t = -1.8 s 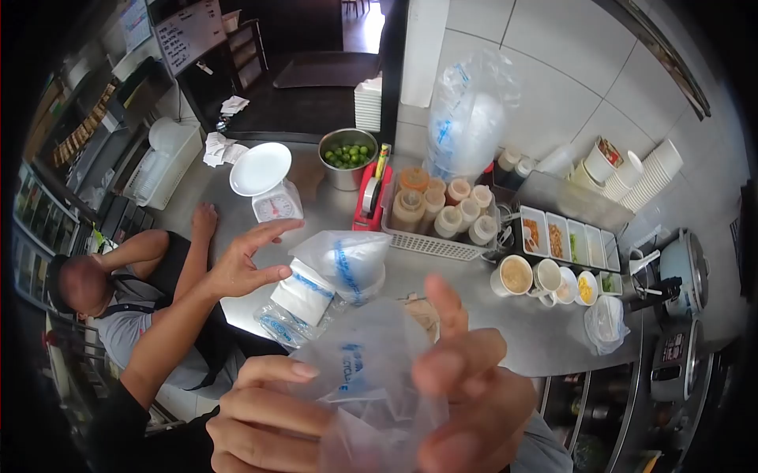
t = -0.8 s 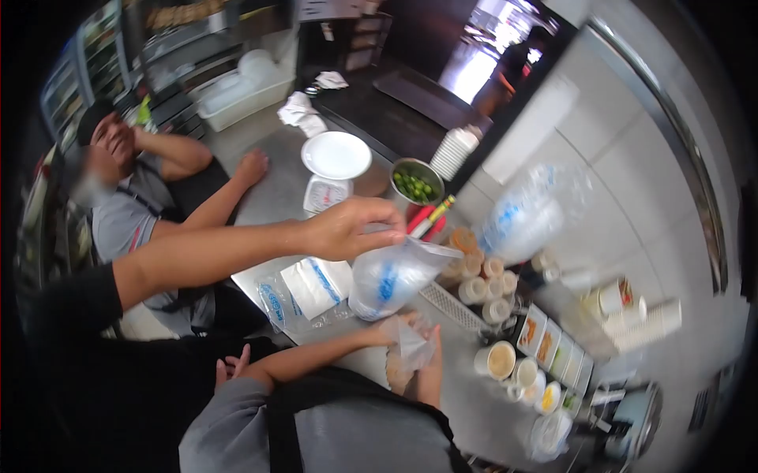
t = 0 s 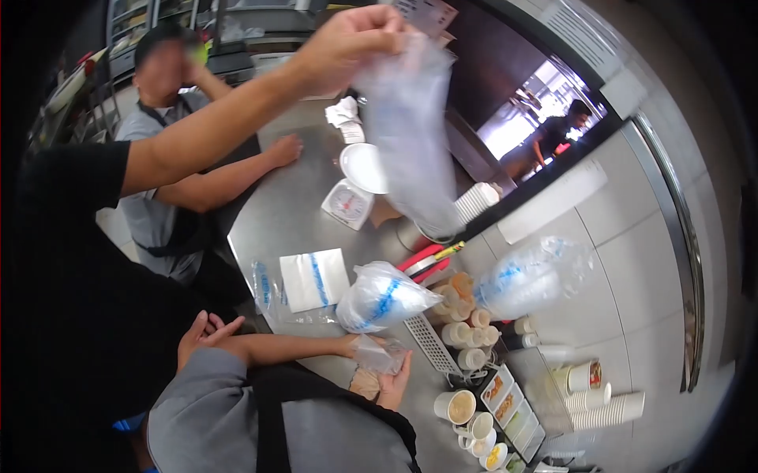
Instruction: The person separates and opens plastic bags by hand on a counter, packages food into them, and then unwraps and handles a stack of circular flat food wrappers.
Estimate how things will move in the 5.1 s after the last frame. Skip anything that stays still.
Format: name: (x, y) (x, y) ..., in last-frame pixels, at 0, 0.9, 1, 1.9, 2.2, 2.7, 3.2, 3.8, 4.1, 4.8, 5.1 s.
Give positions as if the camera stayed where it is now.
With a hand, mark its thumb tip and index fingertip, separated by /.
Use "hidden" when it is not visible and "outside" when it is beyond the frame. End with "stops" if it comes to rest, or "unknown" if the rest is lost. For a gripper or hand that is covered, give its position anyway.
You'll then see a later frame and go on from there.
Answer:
clear plastic bag with blue print: (378, 354) (377, 356) (377, 356) (387, 378) (414, 396) (439, 423) hidden hidden hidden hidden hidden
left hand: (368, 362)/(383, 348) (372, 361)/(383, 353) (373, 360)/(383, 353) (394, 359)/(396, 364) (403, 367)/(397, 375) (394, 404)/(442, 397) (367, 324)/(374, 326) (379, 371)/(374, 358) (337, 333)/(337, 322) (299, 235)/(301, 230) (294, 237)/(293, 229)
right hand: (412, 354)/(399, 346) (413, 354)/(395, 344) (413, 354)/(395, 344) (413, 377)/(398, 372) (461, 404)/(443, 401) (466, 332)/(455, 310) (401, 353)/(406, 344) (395, 362)/(394, 365) (365, 353)/(403, 322) (372, 355)/(419, 339) (383, 363)/(427, 343)

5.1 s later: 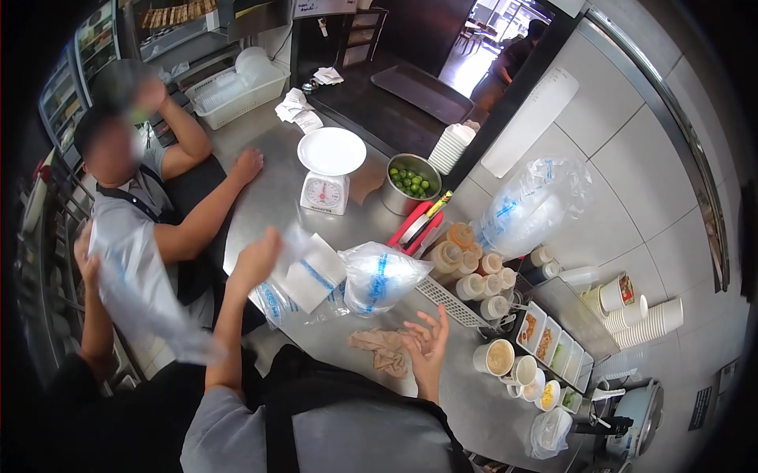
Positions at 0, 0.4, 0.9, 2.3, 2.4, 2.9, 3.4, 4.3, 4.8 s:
clear plastic bag with blue print: (294, 251) (377, 353) (398, 347) (349, 377) (323, 360) (386, 304) (386, 274) stops
clear plastic bag with blue print: hidden hidden hidden hidden hidden (370, 340) (370, 340) (383, 353) (383, 351)
left hand: (276, 249)/(273, 242) (372, 350)/(387, 327) (381, 333)/(379, 327) (364, 351)/(362, 362) (346, 329)/(347, 343) (365, 251)/(363, 250) (351, 274)/(353, 265) (364, 339)/(355, 298) (391, 361)/(393, 342)
right hand: (400, 343)/(438, 309) (403, 342)/(409, 334) (471, 336)/(462, 322) (422, 356)/(414, 355) (416, 357)/(412, 351) (421, 271)/(418, 271) (392, 287)/(395, 280) (403, 328)/(399, 335) (411, 321)/(420, 309)

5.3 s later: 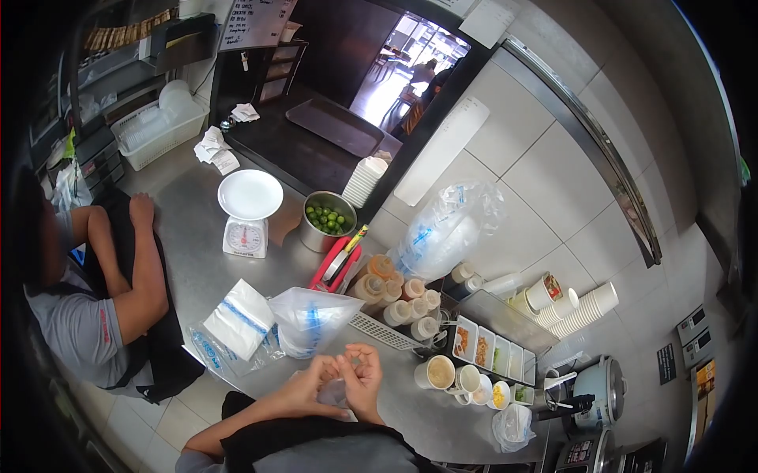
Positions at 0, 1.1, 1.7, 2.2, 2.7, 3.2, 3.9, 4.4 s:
clear plastic bag with blue print: (334, 393) (320, 379) (319, 385) (316, 402) (319, 332) (315, 314) (314, 319) (315, 321)
left hand: (342, 396)/(335, 366) (315, 369)/(308, 371) (321, 371)/(310, 377) (322, 391)/(315, 402) (304, 310)/(307, 309) (291, 305)/(293, 307) (281, 311)/(294, 313) (303, 414)/(309, 412)
right hand: (339, 360)/(349, 347) (347, 367)/(342, 345) (339, 377)/(340, 374) (352, 380)/(348, 386) (361, 302)/(358, 301) (331, 325)/(332, 310) (299, 341)/(312, 325) (294, 414)/(286, 401)

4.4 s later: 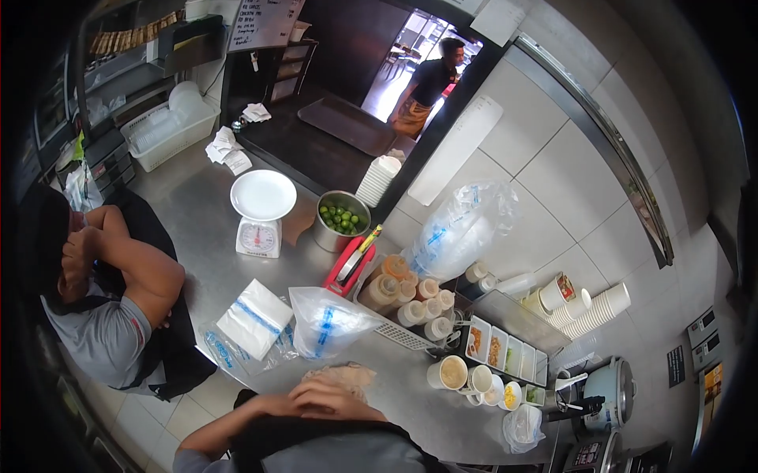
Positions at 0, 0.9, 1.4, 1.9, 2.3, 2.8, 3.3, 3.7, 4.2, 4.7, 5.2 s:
clear plastic bag with blue print: hidden hidden hidden hidden hidden hidden hidden (250, 290) (281, 351) (334, 389) (331, 388)
crumpled beige cloth: (343, 377) (343, 377) (343, 377) (336, 383) (335, 397) (349, 375) stops
left hand: (315, 414)/(321, 412) (340, 430)/(354, 431) (343, 432)/(357, 432) (335, 399)/(346, 388) (333, 379)/(329, 377) (267, 332)/(268, 309) (260, 322)/(263, 307) (232, 275)/(243, 272) (267, 353)/(287, 358) (325, 384)/(334, 364) (321, 366)/(321, 370)
right hand: (307, 415)/(299, 402) (290, 414)/(292, 408) (288, 417)/(293, 411) (346, 381)/(348, 376) (346, 374)/(342, 380) (376, 361)/(381, 349) (372, 365)/(377, 349) (365, 367)/(366, 351) (344, 379)/(354, 344) (355, 370)/(357, 373) (363, 369)/(359, 368)

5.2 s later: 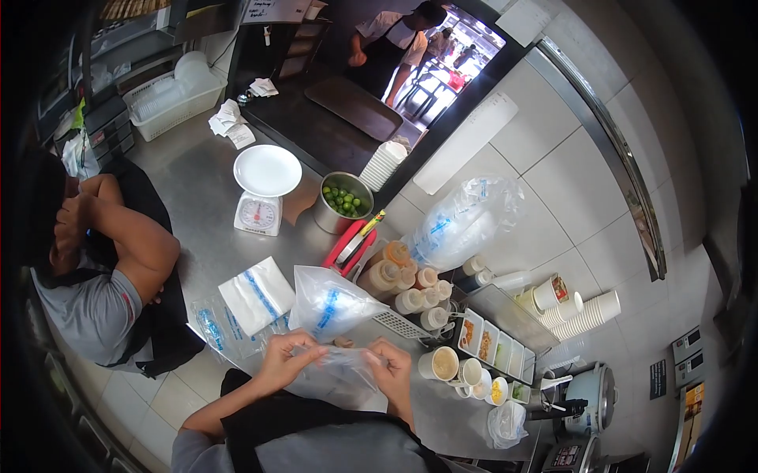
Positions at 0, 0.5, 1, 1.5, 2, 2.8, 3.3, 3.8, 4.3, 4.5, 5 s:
clear plastic bag with blue print: (335, 375) (322, 372) (335, 377) (339, 336) (326, 325) (337, 317) (336, 308) stops
clear plastic bag with blue print: hidden hidden hidden hidden hidden hidden (312, 372) (322, 359) (328, 379) (346, 372) (378, 337)
left hand: (322, 351)/(321, 355) (325, 340)/(324, 354) (312, 358)/(312, 362) (322, 280)/(315, 277) (301, 300)/(299, 291) (300, 303)/(312, 301) (292, 369)/(306, 379) (285, 328)/(322, 332) (330, 355)/(332, 349) (342, 375)/(346, 352) (308, 346)/(313, 335)
right hand: (363, 356)/(360, 354) (348, 372)/(343, 375) (385, 364)/(374, 371) (365, 299)/(366, 295) (351, 309)/(349, 306) (333, 334)/(330, 335) (367, 376)/(337, 364) (366, 334)/(358, 334) (338, 369)/(335, 357) (351, 366)/(345, 363) (450, 345)/(448, 320)

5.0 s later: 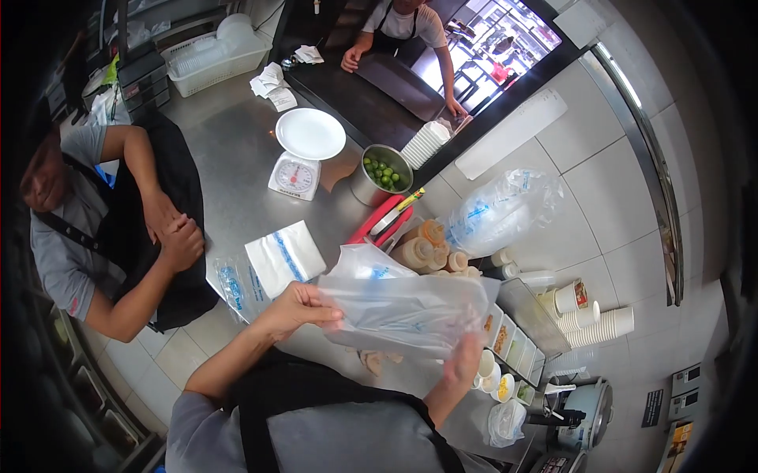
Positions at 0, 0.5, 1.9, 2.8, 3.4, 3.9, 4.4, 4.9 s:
clear plastic bag with blue print: (409, 313) (371, 360) (369, 309) (396, 303) (373, 294) (375, 293) (381, 287) (372, 279)
bundle of nested opened plastic bags: (372, 272) (372, 272) (372, 272) (372, 272) (373, 292) (374, 293) (381, 287) (373, 281)
left hand: (337, 314)/(343, 303) (372, 358)/(355, 353) (377, 272)/(376, 270) (370, 258)/(369, 259) (346, 275)/(346, 274) (342, 275)/(342, 268) (368, 322)/(372, 261) (356, 311)/(360, 262)
right hand: (478, 330)/(478, 306) (376, 353)/(371, 338) (428, 314)/(430, 312) (395, 283)/(398, 263) (385, 302)/(387, 292) (381, 304)/(386, 292) (370, 311)/(405, 273) (353, 300)/(371, 289)

